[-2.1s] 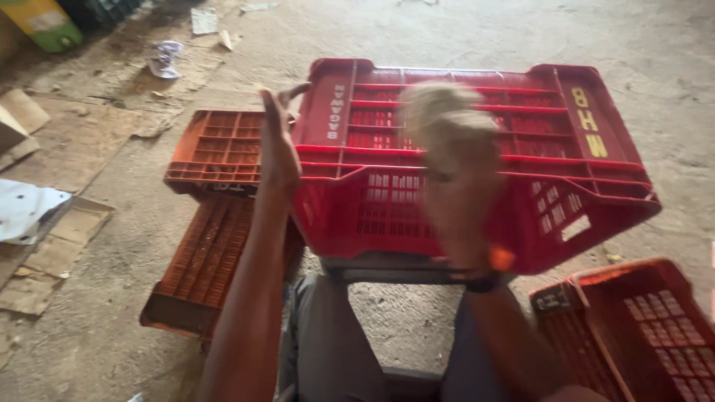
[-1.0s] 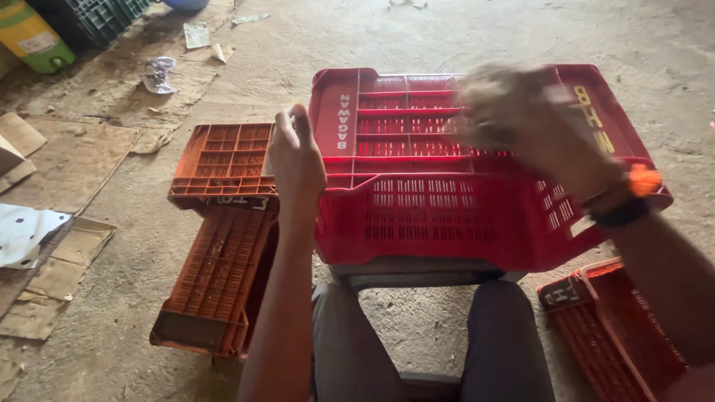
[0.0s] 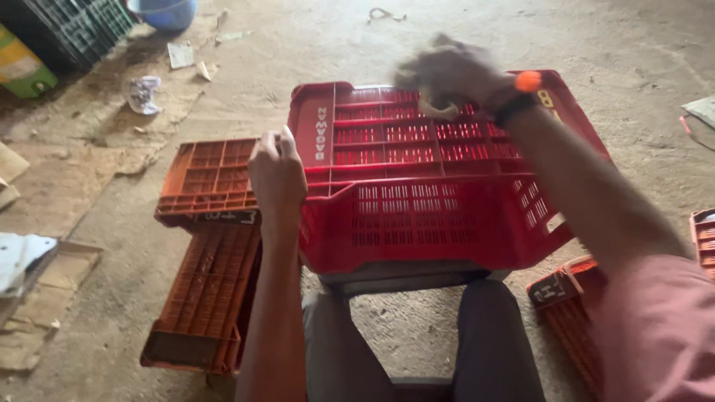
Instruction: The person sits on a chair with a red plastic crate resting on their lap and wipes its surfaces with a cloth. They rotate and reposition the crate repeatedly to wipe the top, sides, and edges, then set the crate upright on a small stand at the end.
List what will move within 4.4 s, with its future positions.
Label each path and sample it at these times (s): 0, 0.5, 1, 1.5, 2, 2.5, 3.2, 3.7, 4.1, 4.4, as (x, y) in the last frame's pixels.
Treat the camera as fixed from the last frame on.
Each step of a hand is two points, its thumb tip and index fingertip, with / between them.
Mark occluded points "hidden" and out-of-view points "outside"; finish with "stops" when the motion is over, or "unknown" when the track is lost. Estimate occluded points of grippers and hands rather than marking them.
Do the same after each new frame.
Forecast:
red plastic crate: (441, 173) (435, 171) (425, 168) (426, 171) (433, 174) (423, 171) (436, 173) (445, 172) (441, 177) (435, 176)
beige wiping cloth: (430, 78) (462, 132) (425, 190) (548, 116) (552, 116) (547, 122) (439, 113) (371, 135) (528, 103) (464, 82)
left hand: (280, 130)/(287, 139) (298, 134)/(279, 124) (345, 127)/(331, 103) (353, 146)/(351, 123) (357, 147)/(358, 125) (357, 140)/(355, 125) (367, 127)/(363, 118) (358, 116)/(353, 95) (370, 118)/(347, 95) (367, 114)/(344, 89)
right hand: (423, 86)/(401, 80) (469, 183)/(457, 155) (418, 206)/(412, 175) (558, 120)/(570, 91) (549, 136)/(546, 104) (550, 144)/(585, 106) (439, 131)/(450, 100) (390, 145)/(373, 127) (515, 110)/(540, 78) (444, 87)/(448, 91)

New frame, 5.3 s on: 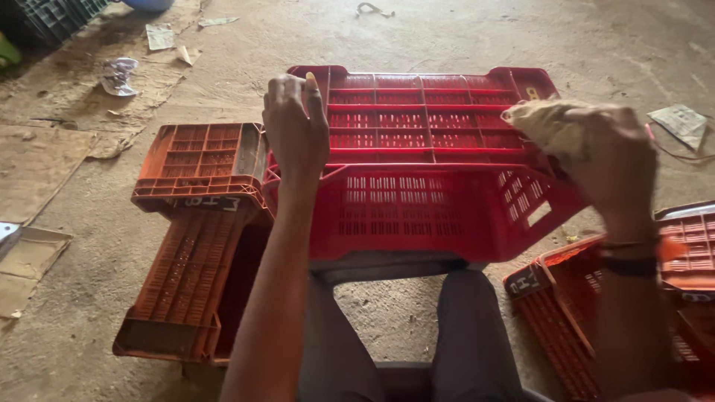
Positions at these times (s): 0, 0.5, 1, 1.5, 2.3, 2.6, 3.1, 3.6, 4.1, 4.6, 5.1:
red plastic crate: (419, 162) (430, 162) (443, 162) (441, 164) (425, 163) (435, 166) (422, 168) (424, 162) (430, 159) (443, 158) (449, 157)
beige wiping cloth: (550, 126) (459, 145) (386, 143) (299, 75) (479, 92) (319, 56) (440, 65) (544, 140) (521, 99) (328, 133) (284, 94)
left hand: (308, 82)/(303, 87) (280, 88)/(274, 94) (306, 116)/(314, 93) (284, 103)/(280, 80) (328, 126)/(312, 94) (332, 133)/(289, 67) (308, 130)/(272, 87) (307, 137)/(311, 117) (293, 122)/(301, 106) (285, 124)/(282, 83) (320, 122)/(278, 78)
right hand: (550, 139)/(552, 123) (485, 163)/(464, 148) (390, 167)/(380, 148) (293, 70)/(288, 67) (460, 92)/(474, 84) (310, 82)/(317, 79) (425, 73)/(410, 74) (564, 162)/(553, 140) (521, 121)/(526, 87) (348, 159)/(328, 124) (288, 101)/(282, 83)

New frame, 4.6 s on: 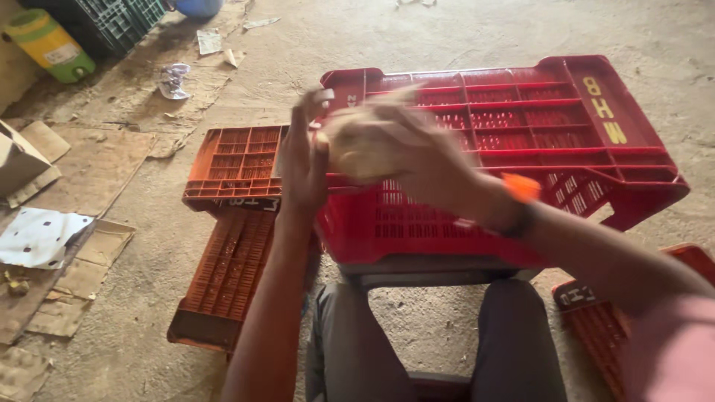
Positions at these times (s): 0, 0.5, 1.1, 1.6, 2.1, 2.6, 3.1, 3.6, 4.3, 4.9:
red plastic crate: (486, 165) (493, 163) (467, 166) (477, 165) (467, 164) (458, 175) (451, 174) (435, 170) (449, 128) (438, 174)
beige wiping cloth: (363, 140) (321, 98) (477, 140) (453, 137) (360, 72) (551, 98) (546, 83) hidden hidden (671, 108)
left hand: (320, 135)/(318, 91) (356, 128)/(314, 86) (288, 123)/(283, 102) (321, 110)/(326, 99) (304, 100)/(294, 99) (313, 123)/(306, 108) (318, 131)/(308, 115) (313, 200)/(329, 198) (245, 139)/(271, 132) (236, 133)/(277, 131)
right hand: (384, 166)/(363, 131) (325, 105)/(319, 87) (505, 158)/(484, 151) (422, 159)/(416, 135) (357, 83)/(354, 77) (562, 115)/(545, 111) (582, 81)/(573, 57) (552, 217)/(546, 218) (613, 151)/(605, 152) (665, 97)/(674, 87)

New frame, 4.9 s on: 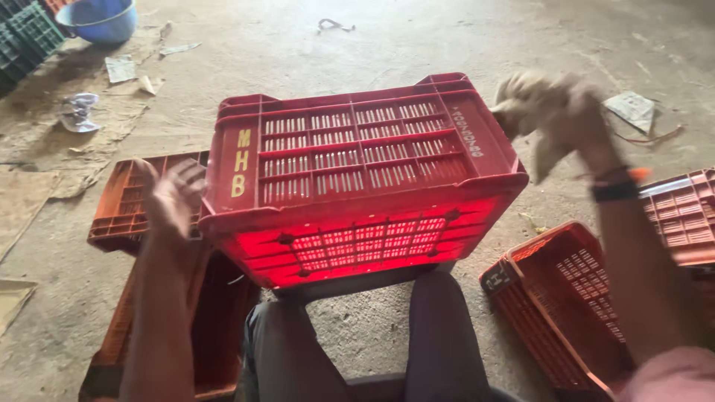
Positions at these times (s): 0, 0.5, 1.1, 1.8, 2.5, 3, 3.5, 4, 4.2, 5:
red plastic crate: (360, 184) (358, 184) (359, 186) (371, 185) (367, 186) (374, 179) (373, 189) (378, 187) (376, 183) (377, 171)
beige wiping cloth: (534, 112) (470, 120) (493, 124) (459, 88) (446, 116) (468, 95) (494, 162) (414, 135) (345, 154) (286, 165)
left hand: (141, 163)/(191, 157) (267, 150)/(243, 137) (269, 166)/(259, 147) (265, 166)/(266, 147) (263, 160)/(265, 142) (267, 154)/(269, 144) (274, 152)/(279, 147) (270, 156)/(274, 146) (267, 155)/(268, 142) (223, 148)/(225, 140)
right hand: (528, 103)/(534, 95) (458, 145)/(454, 121) (412, 123)/(397, 119) (455, 66)/(453, 54) (446, 121)/(444, 98) (475, 80)/(473, 70) (502, 192)/(503, 150) (405, 178)/(396, 151) (350, 187)/(333, 171) (261, 182)/(238, 178)

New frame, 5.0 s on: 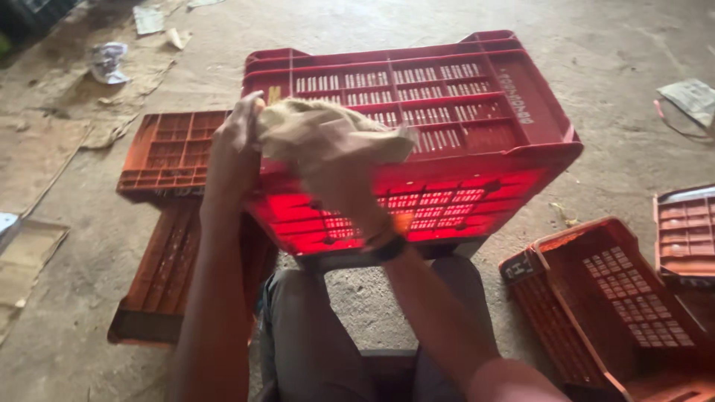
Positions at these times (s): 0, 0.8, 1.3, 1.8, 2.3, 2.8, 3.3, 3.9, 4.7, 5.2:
red plastic crate: (408, 145) (412, 146) (425, 142) (428, 142) (422, 144) (419, 145) (409, 153) (399, 149) (402, 148) (394, 150)
beige wiping cloth: (318, 130) (455, 103) (284, 136) (313, 95) (305, 72) (311, 63) (468, 73) (371, 52) (396, 80) (459, 60)
left hand: (253, 107)/(254, 99) (251, 105)/(264, 110) (230, 123)/(250, 97) (245, 125)/(229, 108) (292, 96)/(253, 82) (266, 89)/(265, 111) (274, 94)/(261, 108) (293, 112)/(283, 99) (275, 87)/(265, 82) (260, 82)/(265, 93)
right hand: (291, 146)/(268, 140) (450, 129)/(484, 83) (285, 163)/(259, 133) (278, 153)/(249, 119) (299, 75)/(301, 57) (302, 76)/(293, 69) (454, 64)/(453, 59) (370, 69)/(363, 69) (354, 103)/(330, 88) (436, 93)/(425, 81)

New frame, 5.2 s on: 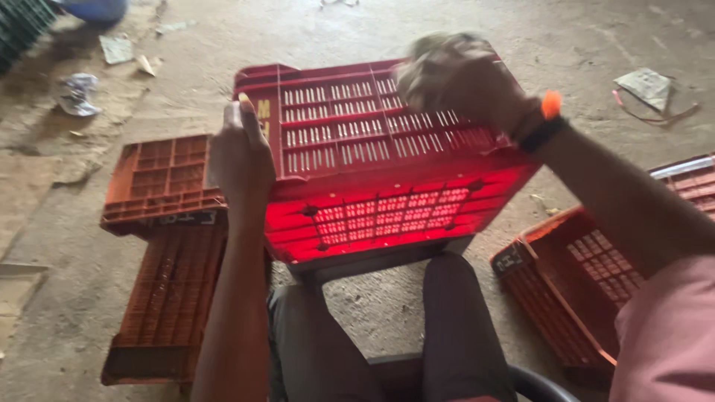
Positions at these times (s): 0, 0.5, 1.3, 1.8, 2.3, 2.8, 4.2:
red plastic crate: (380, 159) (383, 167) (384, 159) (418, 173) (390, 156) (395, 155) (397, 152)
beige wiping cloth: (433, 69) (412, 123) (423, 62) (457, 161) (447, 87) (377, 133) (325, 123)
left hand: (244, 104)/(248, 115) (251, 108)/(262, 138) (254, 110)/(258, 125) (282, 132)/(238, 110) (258, 139)/(230, 138) (249, 135)/(228, 138) (225, 115)/(243, 102)
right hand: (414, 101)/(403, 91) (422, 118)/(410, 62) (414, 65)/(406, 57) (452, 193)/(441, 161) (420, 82)/(423, 65) (396, 151)/(359, 134) (288, 177)/(265, 156)

